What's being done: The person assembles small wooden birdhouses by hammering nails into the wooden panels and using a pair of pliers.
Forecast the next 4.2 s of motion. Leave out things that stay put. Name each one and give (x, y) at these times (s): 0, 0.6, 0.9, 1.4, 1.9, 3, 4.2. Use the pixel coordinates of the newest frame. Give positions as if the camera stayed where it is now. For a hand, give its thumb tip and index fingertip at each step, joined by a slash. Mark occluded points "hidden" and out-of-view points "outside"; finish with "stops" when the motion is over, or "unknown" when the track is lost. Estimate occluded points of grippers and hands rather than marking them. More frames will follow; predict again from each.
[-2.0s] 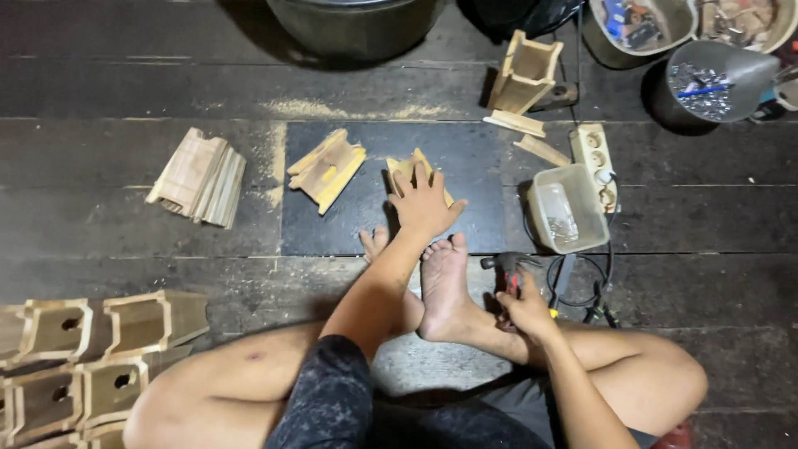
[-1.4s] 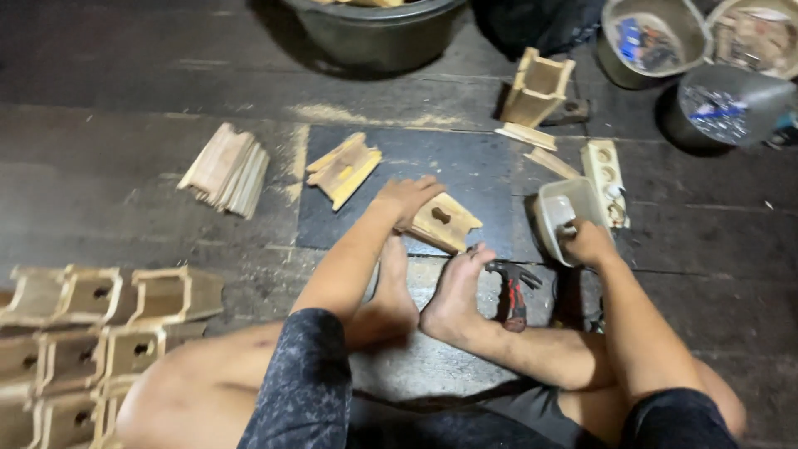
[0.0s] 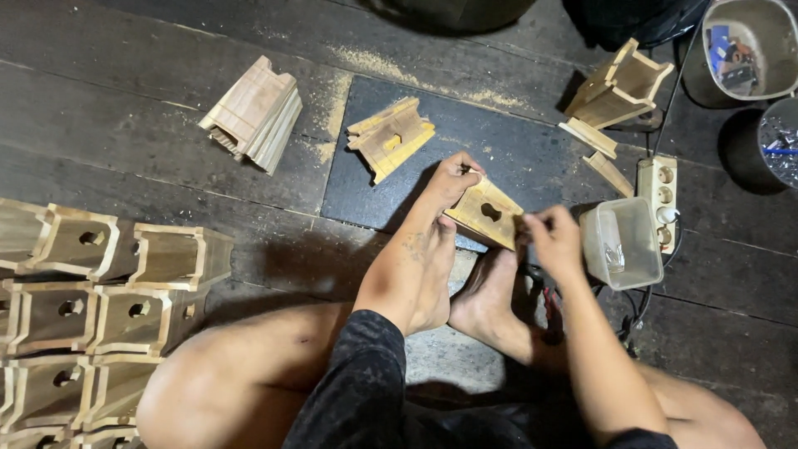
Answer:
wooden birdhouse with keyhole opening: (486, 212) (486, 212) (485, 210) (487, 206) (484, 205) (480, 187) (483, 206)
claw hammer with red and black handle: (546, 299) (546, 299) (546, 299) (546, 299) hidden hidden (555, 285)
small metal nail: (468, 168) (469, 170) (469, 172) (466, 167) (459, 169) (448, 159) (454, 169)
left hand: (481, 178)/(482, 166) (488, 178)/(483, 167) (488, 180)/(483, 167) (484, 175)/(478, 163) (476, 172)/(466, 164) (468, 164)/(457, 163) (466, 171)/(465, 166)
right hand: (529, 214)/(537, 216) (511, 202)/(519, 206) (491, 222)/(502, 214) (543, 217)/(552, 208) (514, 237)/(512, 231) (451, 209)/(458, 203) (546, 289)/(553, 280)

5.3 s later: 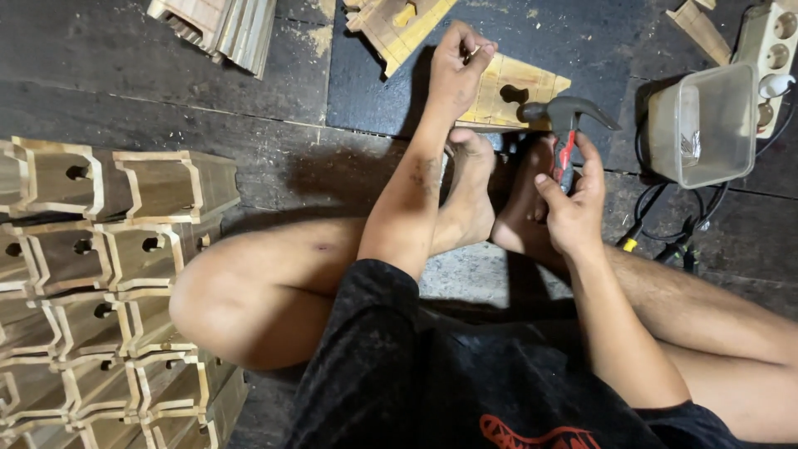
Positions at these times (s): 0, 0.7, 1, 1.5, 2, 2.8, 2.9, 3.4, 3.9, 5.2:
wooden birdhouse with keyhole opening: (512, 95) (517, 89) (520, 93) (524, 87) (525, 81) (528, 69) (513, 96) (525, 72) (504, 119) (613, 113)
claw hammer with red and black handle: (566, 147) (553, 143) (528, 151) (531, 151) (526, 155) (548, 142) (536, 159) (545, 152) (522, 184) hidden
right hand: (540, 177)/(574, 135) (531, 176)/(565, 135) (511, 177)/(549, 121) (524, 178)/(539, 154) (519, 182)/(537, 146) (533, 176)/(556, 139) (530, 175)/(541, 131) (516, 177)/(547, 145) (520, 181)/(539, 146) (582, 189)/(637, 128)

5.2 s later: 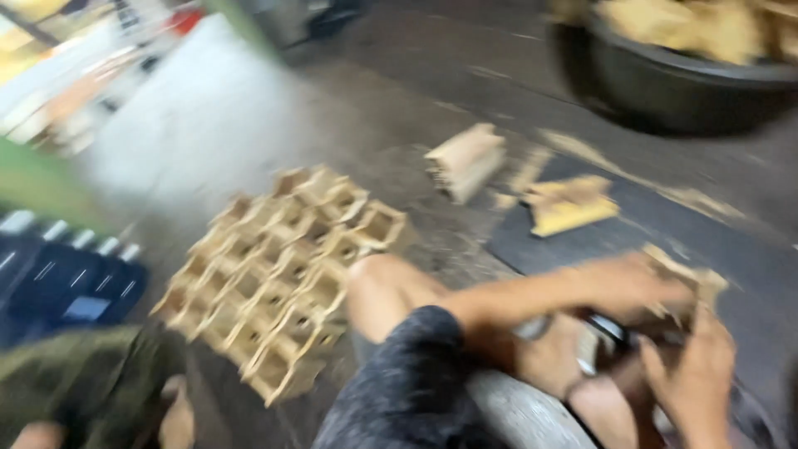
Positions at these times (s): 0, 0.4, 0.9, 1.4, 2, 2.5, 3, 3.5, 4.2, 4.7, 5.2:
wooden birdhouse with keyhole opening: (680, 284) (637, 257) (615, 251) (614, 249) (619, 255) (617, 239) (621, 244) (621, 279) (606, 272) (613, 272) (625, 281)
left hand: (657, 317)/(675, 303) (621, 287)/(645, 229) (605, 287)/(631, 238) (618, 284)/(620, 249) (615, 290)/(632, 250) (585, 250)/(614, 229) (573, 250)/(592, 230) (573, 251)/(594, 239) (585, 251)/(586, 250) (584, 249)/(591, 245) (566, 247)/(583, 253)
right hand: (643, 339)/(698, 300) (623, 286)/(659, 252) (630, 284)/(671, 262) (633, 286)/(660, 280) (633, 298)/(656, 275) outside outside (760, 317)/(767, 313) (611, 252)/(613, 250) (600, 249)/(602, 237) (662, 375)/(677, 382)

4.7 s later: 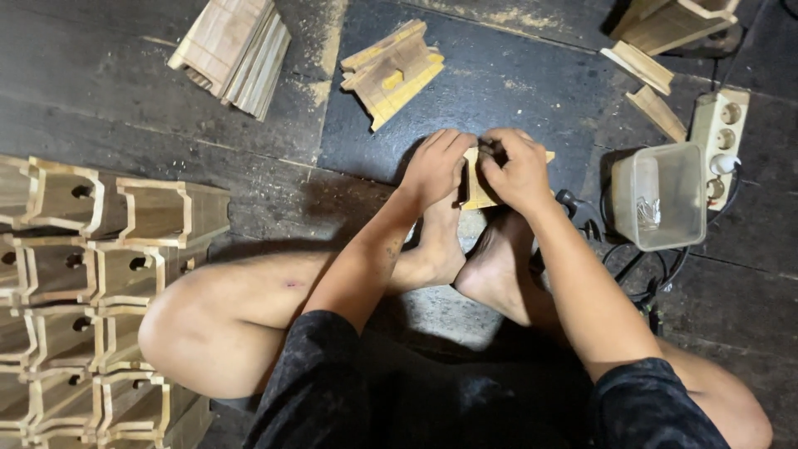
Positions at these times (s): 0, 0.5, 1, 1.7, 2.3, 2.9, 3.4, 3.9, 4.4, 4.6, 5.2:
wooden birdhouse with keyhole opening: (499, 177) (509, 182) (502, 177) (504, 177) (499, 177) (507, 174) (508, 174) (506, 165) (511, 164) (505, 161) (505, 181)
claw hammer with red and black handle: (565, 215) (565, 239) (540, 190) (572, 162) (537, 179) (559, 198) (562, 211) (548, 191) (510, 176) (546, 187) (564, 225)
left hand: (466, 157)/(473, 151) (446, 156)/(465, 160) (448, 152)/(466, 157) (456, 161)/(470, 154) (446, 157)/(469, 154) (450, 158)/(465, 160) (452, 160)/(467, 151) (470, 161)/(474, 150) (462, 136)/(453, 135) (456, 157)/(454, 155) (466, 161)/(464, 157)
right hand: (484, 156)/(485, 142) (544, 255)/(554, 256) (527, 218)/(547, 179) (514, 183)/(580, 141) (512, 205)/(530, 162) (520, 211)/(537, 180) (521, 220)/(529, 201) (517, 214)/(546, 183) (503, 204)/(519, 180) (519, 212)/(553, 176) (535, 236)/(563, 204)

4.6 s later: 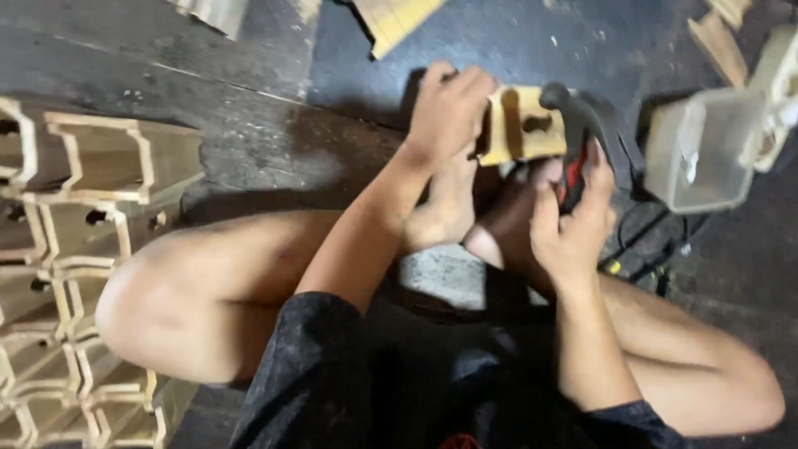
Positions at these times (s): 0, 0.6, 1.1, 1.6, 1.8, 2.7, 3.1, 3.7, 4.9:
wooden birdhouse with keyhole opening: (527, 125) (526, 149) (526, 134) (518, 96) (523, 131) (521, 144) (525, 140) (544, 137) (532, 139)
claw hammer with red and black handle: (577, 160) (590, 202) (649, 251) (628, 277) (640, 222) (616, 165) (638, 162) (579, 220) (593, 237)
left hand: (469, 118)/(467, 116) (481, 123)/(480, 119) (530, 120)/(513, 69) (513, 141)/(559, 63) (521, 185)/(564, 105) (538, 189)/(548, 104) (543, 191)/(551, 100) (527, 173)/(557, 96) (548, 115)/(576, 35)
right hand: (548, 191)/(596, 149) (560, 216)/(599, 181) (613, 268)/(644, 249) (602, 292)/(633, 259) (618, 245)/(654, 191) (614, 190)/(607, 132) (625, 198)/(644, 137) (579, 240)/(583, 210) (575, 201)/(582, 165)

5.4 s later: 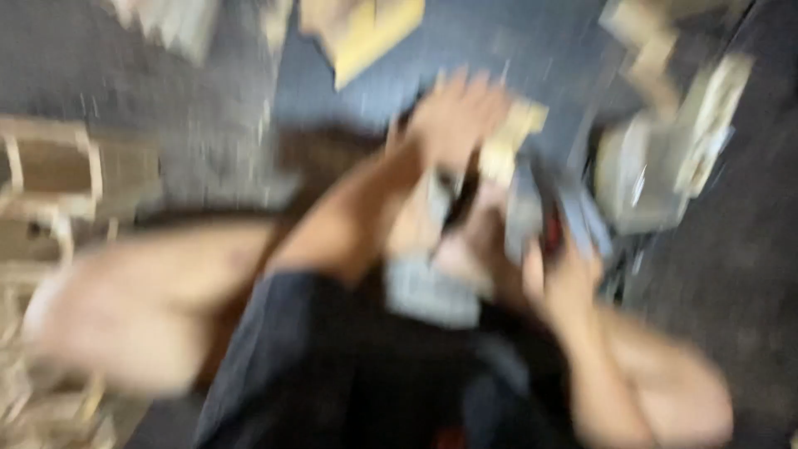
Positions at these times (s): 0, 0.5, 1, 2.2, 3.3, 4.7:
wooden birdhouse with keyhole opening: (501, 131) (480, 151) (485, 132) (489, 122) (481, 146) (487, 147)
claw hammer with red and black handle: (552, 227) (564, 247) (549, 259) (549, 259) (549, 259) (550, 249)
left hand: (485, 145)/(508, 105) (437, 165)/(480, 109) (456, 168)/(473, 86) (468, 135)/(472, 77) (459, 176)/(477, 107) (486, 135)/(467, 90)
right hand: (534, 241)/(550, 210) (553, 265)/(567, 233) (622, 212)/(614, 204) (622, 208)/(637, 208) (512, 175)/(526, 168) (547, 270)/(558, 268)

